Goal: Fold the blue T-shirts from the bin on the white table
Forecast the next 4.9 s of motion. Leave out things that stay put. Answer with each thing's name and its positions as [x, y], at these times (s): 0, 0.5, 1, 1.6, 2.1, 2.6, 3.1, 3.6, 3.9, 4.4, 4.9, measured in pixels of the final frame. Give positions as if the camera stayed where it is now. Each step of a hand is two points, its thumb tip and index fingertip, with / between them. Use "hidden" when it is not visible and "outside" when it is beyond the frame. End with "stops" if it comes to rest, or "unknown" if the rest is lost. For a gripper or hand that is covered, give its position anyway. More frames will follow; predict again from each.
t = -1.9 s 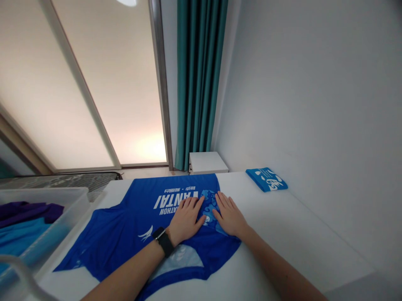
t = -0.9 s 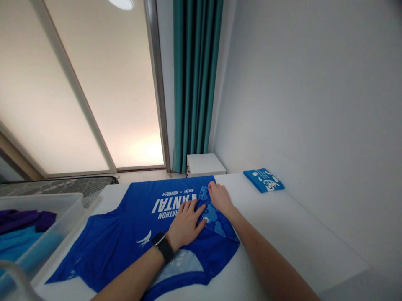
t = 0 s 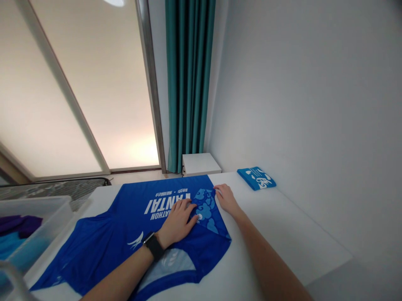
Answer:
left hand: [197, 216]/[198, 207] [198, 191]/[202, 188] [204, 188]/[205, 185] [200, 188]/[201, 185] [198, 188]/[202, 185] [198, 199]/[198, 202] [188, 215]/[190, 217] [188, 213]/[188, 216] stops
right hand: [217, 191]/[213, 189] [214, 194]/[212, 192] [212, 194]/[213, 185] [211, 199]/[211, 187] [213, 220]/[210, 205] [212, 220]/[209, 205] [219, 211]/[213, 203] [224, 238]/[222, 230] [226, 241]/[225, 239] [227, 243]/[224, 243] [227, 239]/[225, 244]

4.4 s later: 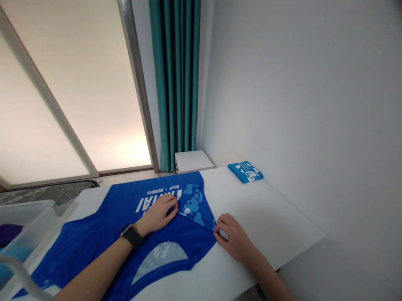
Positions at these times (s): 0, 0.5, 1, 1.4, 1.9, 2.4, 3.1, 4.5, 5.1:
left hand: [176, 209]/[177, 211] [176, 208]/[177, 211] [177, 210]/[177, 212] [177, 209]/[177, 212] [178, 208]/[177, 211] [177, 206]/[177, 211] [191, 183]/[187, 185] [193, 206]/[194, 193] [178, 215]/[181, 199]
right hand: [217, 233]/[214, 233] [216, 229]/[215, 234] [188, 209]/[184, 199] [191, 204]/[192, 192] [200, 199]/[201, 187] [193, 209]/[194, 195] unknown

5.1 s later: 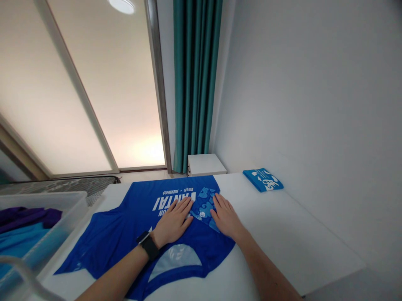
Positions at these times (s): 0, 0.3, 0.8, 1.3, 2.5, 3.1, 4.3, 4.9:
left hand: [193, 218]/[196, 202] [192, 218]/[195, 203] [193, 218]/[195, 203] [192, 219]/[196, 204] [181, 222]/[185, 205] [161, 228]/[165, 212] stops
right hand: [211, 209]/[212, 197] [208, 204]/[210, 192] [207, 204]/[211, 193] [207, 204]/[211, 192] [216, 209]/[214, 198] [213, 213]/[213, 201] [175, 230]/[181, 208] [186, 219]/[192, 202]

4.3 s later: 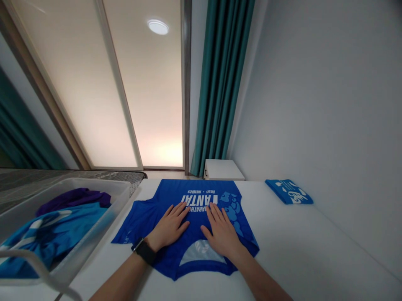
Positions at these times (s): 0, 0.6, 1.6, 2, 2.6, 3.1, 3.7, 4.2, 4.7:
left hand: [189, 222]/[191, 208] [189, 222]/[191, 208] [206, 238]/[212, 220] [221, 235]/[225, 218] unknown
right hand: [202, 225]/[206, 206] [212, 217]/[216, 203] [221, 235]/[219, 216] [242, 246]/[235, 226] [243, 231]/[235, 223] [222, 201]/[224, 193] [221, 203]/[224, 193] [221, 204]/[224, 194] [211, 206]/[209, 197]

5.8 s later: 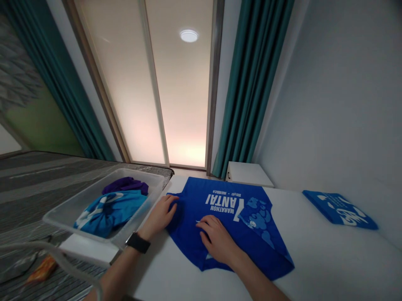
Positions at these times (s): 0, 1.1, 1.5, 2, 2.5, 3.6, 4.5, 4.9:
left hand: [176, 204]/[180, 200] [162, 207]/[163, 209] [190, 198]/[196, 198] [179, 189]/[185, 187] [178, 194]/[186, 191] [182, 193]/[185, 190] stops
right hand: [203, 232]/[195, 227] [203, 232]/[194, 229] [203, 230]/[195, 226] [207, 224]/[200, 223] [205, 225]/[198, 223] [202, 194]/[202, 191] [204, 199]/[201, 191] [204, 215]/[203, 204]

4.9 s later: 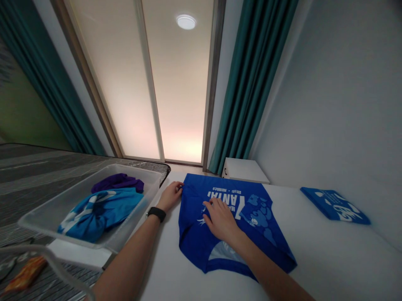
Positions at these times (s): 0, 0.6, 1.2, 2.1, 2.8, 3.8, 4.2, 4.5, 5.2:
left hand: [181, 189]/[184, 186] [178, 187]/[181, 186] [185, 234]/[184, 227] [173, 237]/[172, 238] [174, 235]/[172, 239] [173, 236]/[171, 240] [172, 238]/[171, 241] [169, 228]/[170, 231] [182, 193]/[185, 190]
right hand: [205, 214]/[204, 203] [201, 229]/[201, 210] [204, 224]/[203, 208] [214, 223]/[208, 213] [247, 201]/[241, 200] [210, 207]/[207, 200] [212, 210]/[207, 202] [213, 212]/[209, 204] [213, 215]/[208, 212]

